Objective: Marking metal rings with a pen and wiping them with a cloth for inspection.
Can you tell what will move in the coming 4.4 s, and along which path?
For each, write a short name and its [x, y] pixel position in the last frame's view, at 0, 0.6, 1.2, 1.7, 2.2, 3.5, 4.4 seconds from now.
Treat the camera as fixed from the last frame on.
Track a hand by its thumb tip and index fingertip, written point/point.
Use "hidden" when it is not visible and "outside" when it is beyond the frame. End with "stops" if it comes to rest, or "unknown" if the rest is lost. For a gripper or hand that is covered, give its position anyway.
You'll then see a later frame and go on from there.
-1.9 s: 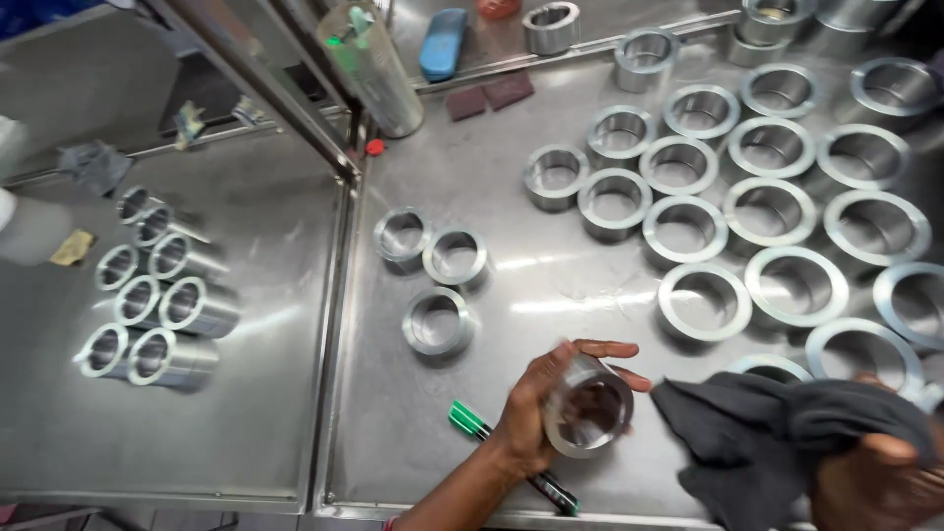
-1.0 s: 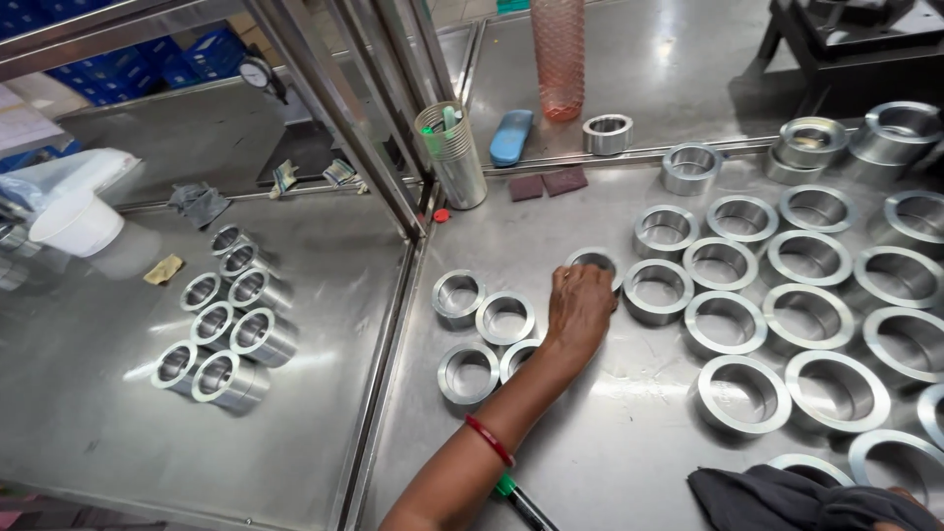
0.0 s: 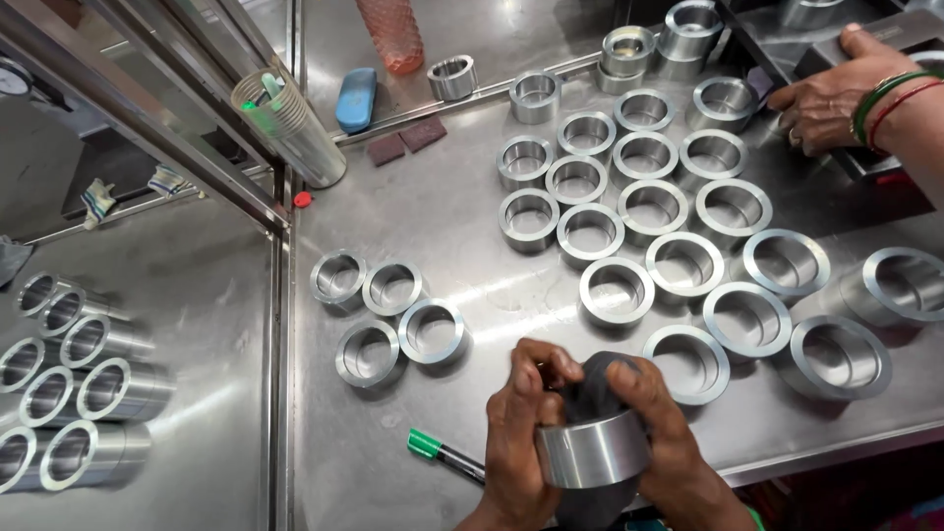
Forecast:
dark grey cloth: [602, 391] [604, 452] [733, 429] [728, 444] [610, 382] [609, 416] [698, 393]
steel ring: [593, 450] [578, 397] [493, 286] [399, 230] stops
steel ring: [528, 218] [528, 218] [528, 218] [528, 218] [529, 366] [570, 380] [454, 250]
left hand: [517, 363]/[564, 374] [504, 334]/[556, 338] [528, 295]/[492, 262] [488, 269]/[494, 234] [523, 338]/[542, 358] [523, 343]/[570, 343] [635, 342]/[621, 324]
right hand: [611, 376]/[581, 396] [680, 341]/[602, 358] [791, 330]/[729, 345] [845, 57]/[777, 128] [615, 397]/[614, 363] [597, 369]/[590, 369] [759, 349]/[730, 387]

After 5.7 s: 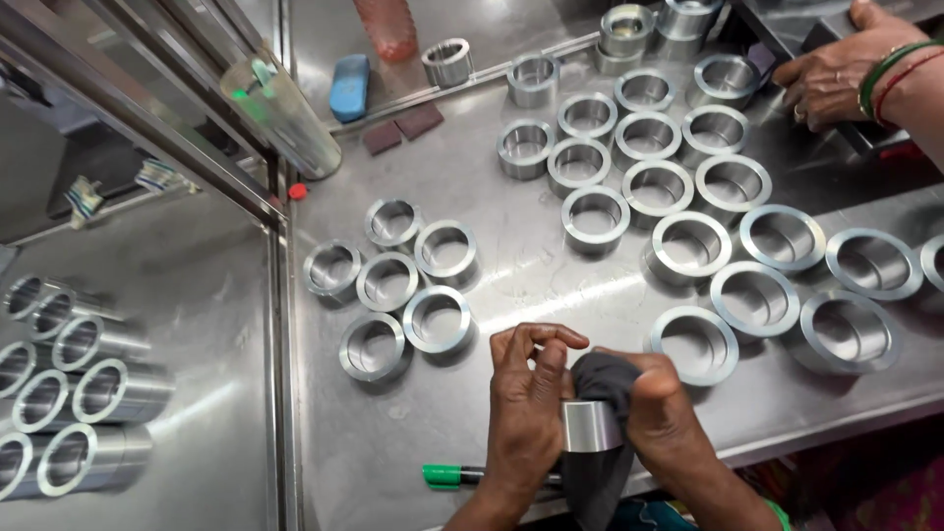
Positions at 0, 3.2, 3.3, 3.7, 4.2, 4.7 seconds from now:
dark grey cloth: [599, 428] hidden [760, 416] [907, 475] [666, 417] [615, 405]
steel ring: [592, 425] [407, 349] [428, 356] stops
steel ring: [693, 347] [693, 347] [693, 347] [649, 371] [616, 412] [592, 448]
left hand: [550, 342]/[575, 344] [461, 351]/[467, 314] [529, 352]/[534, 318] [680, 424]/[656, 407] [567, 380]/[586, 374] [571, 381]/[582, 365]

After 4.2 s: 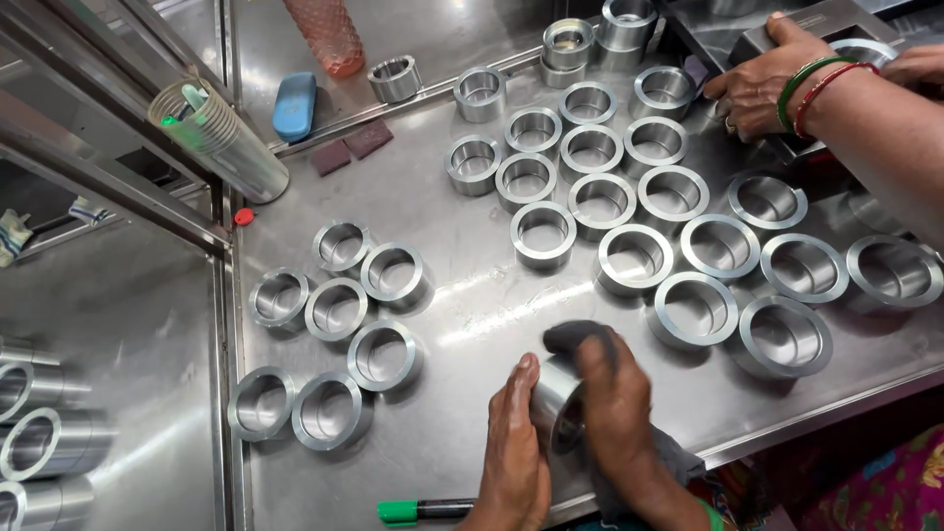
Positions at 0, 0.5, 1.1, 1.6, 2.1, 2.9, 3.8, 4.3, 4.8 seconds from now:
dark grey cloth: [612, 406] [554, 397] [551, 418] [749, 397] [647, 409] [541, 418] [577, 396] [654, 400] [547, 420]
steel ring: [558, 404] [526, 442] [528, 454] [425, 406] [400, 426] stops
steel ring: [636, 260] [636, 260] [636, 260] [636, 260] [548, 293] [522, 434] [545, 349] [476, 345] [440, 345]
left hand: [511, 377]/[530, 370] [503, 376]/[518, 360] [502, 371]/[526, 375] [436, 424]/[417, 421] [535, 320]/[542, 311] [469, 367]/[500, 365] [497, 322]/[561, 335] [510, 360]/[496, 318] [325, 418]/[289, 381]
right hand: [728, 187]/[684, 191] [546, 374]/[546, 402] [559, 392]/[554, 415] [820, 329]/[780, 308] [640, 373]/[672, 343] [539, 373]/[531, 390] [551, 405]/[571, 357] [731, 379]/[725, 372] [556, 468]/[553, 437]

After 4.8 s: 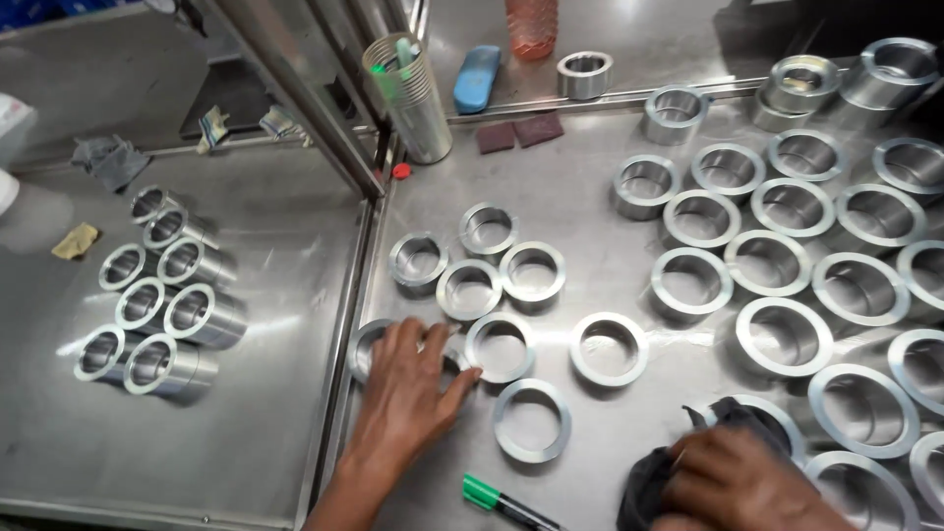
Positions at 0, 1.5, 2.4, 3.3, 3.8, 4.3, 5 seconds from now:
steel ring: [419, 261] [419, 261] [419, 261] [397, 251] [381, 316] [151, 366] [19, 334]
steel ring: [469, 291] [469, 291] hidden [457, 286] [536, 301] [545, 285] [308, 315]
steel ring: [372, 351] [368, 323] [219, 378] [78, 318] stops
steel ring: [438, 369] [363, 370] [275, 381] [125, 302] stops
steel ring: [488, 230] [488, 230] [488, 230] [477, 224] [507, 258] [515, 257] [249, 300]
steel ring: [531, 273] [531, 273] hidden [512, 280] [561, 243] [557, 236] [294, 249]
steel ring: [500, 348] [497, 327] [205, 317] [144, 255] stops
steel ring: [531, 422] [543, 358] [259, 327] [195, 252] stops
steel ring: [608, 351] [567, 325] [246, 269] [180, 215] stops
left hand: [477, 370]/[455, 323] [371, 358]/[372, 329] [272, 376]/[260, 366] [386, 286]/[384, 263] [400, 335]/[386, 344] [216, 379]/[210, 373] [86, 308]/[79, 296]
right hand: [674, 524]/[678, 491] [561, 355]/[558, 334] [260, 324]/[249, 317] [466, 287]/[471, 233] [535, 291]/[519, 270] [542, 275]/[532, 253] [291, 299]/[265, 296]

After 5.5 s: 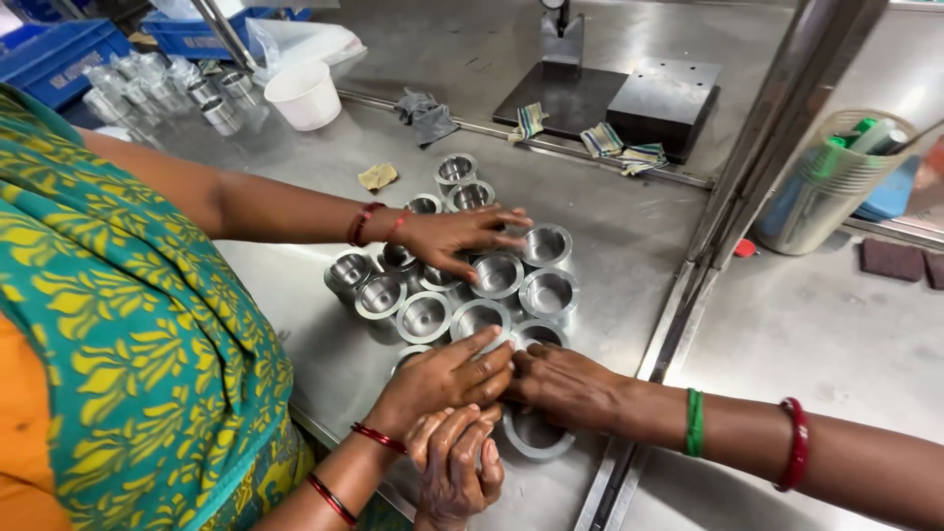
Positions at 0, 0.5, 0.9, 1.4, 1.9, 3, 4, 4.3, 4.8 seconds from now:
black and green marker pen: hidden outside outside [577, 480] [611, 392] [403, 361] [448, 364] [492, 378] [492, 273]
green marker cap: hidden outside outside [549, 511] [580, 454] [403, 423] [431, 426] [461, 441] [450, 450]
steel ring: [537, 429] [515, 415] [515, 415] [515, 415] [515, 415] [459, 349] stops
steel ring: [537, 344] [417, 303] stops
steel ring: [547, 295] [547, 295] [547, 295] [547, 295] [547, 295] [547, 295] [466, 282] [478, 281] [478, 281]
left hand: [477, 381]/[502, 358] [430, 310]/[505, 356] outside/[624, 517] [574, 498]/[558, 484] [604, 448]/[570, 438] [421, 404]/[411, 422] [455, 412]/[428, 416] [493, 440]/[455, 448] [479, 434]/[453, 453]
right hand: [534, 396]/[503, 390] outside outside outside [637, 480]/[624, 432] [488, 370]/[486, 321] [463, 345]/[460, 293] [460, 391]/[490, 410] [462, 289]/[487, 303]

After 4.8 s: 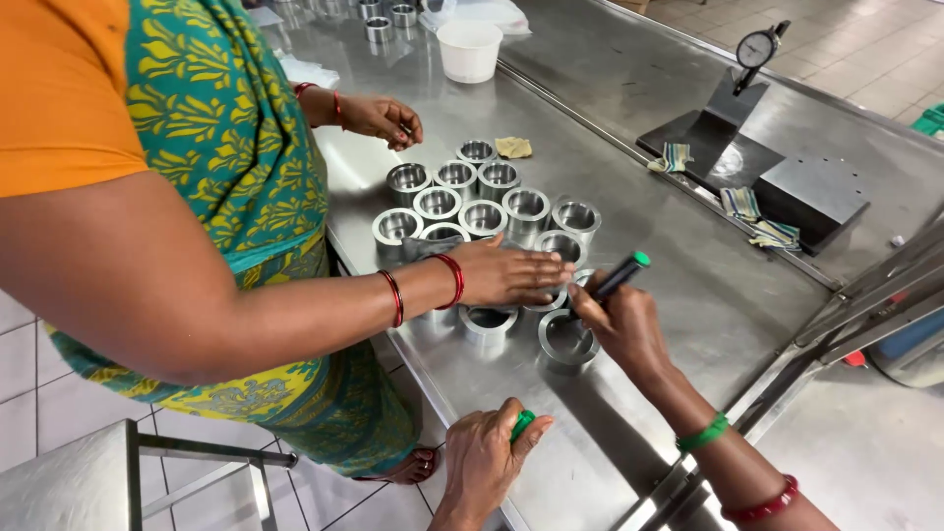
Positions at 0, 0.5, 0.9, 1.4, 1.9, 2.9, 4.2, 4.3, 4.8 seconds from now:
black and green marker pen: [609, 285] [574, 280] [589, 253] [580, 261] [613, 237] [609, 215] [626, 198] [628, 189] [538, 230]
green marker cap: [521, 425] [517, 424] [513, 427] [514, 430] [511, 429] [511, 436] [511, 453] [512, 453] [499, 455]
left hand: [550, 421]/[515, 430] [543, 414]/[512, 435] [542, 416]/[509, 435] [542, 418]/[511, 435] [537, 415]/[508, 435] [534, 420]/[508, 441] [533, 442]/[502, 453] [533, 444]/[502, 457] [522, 436]/[493, 457]
right hand: [573, 288]/[587, 310] [544, 294]/[567, 301] [552, 267]/[572, 280] [548, 277]/[584, 294] [577, 245]/[595, 255] [579, 229]/[602, 241] [601, 201]/[620, 220] [604, 201]/[619, 221] [506, 242]/[527, 258]

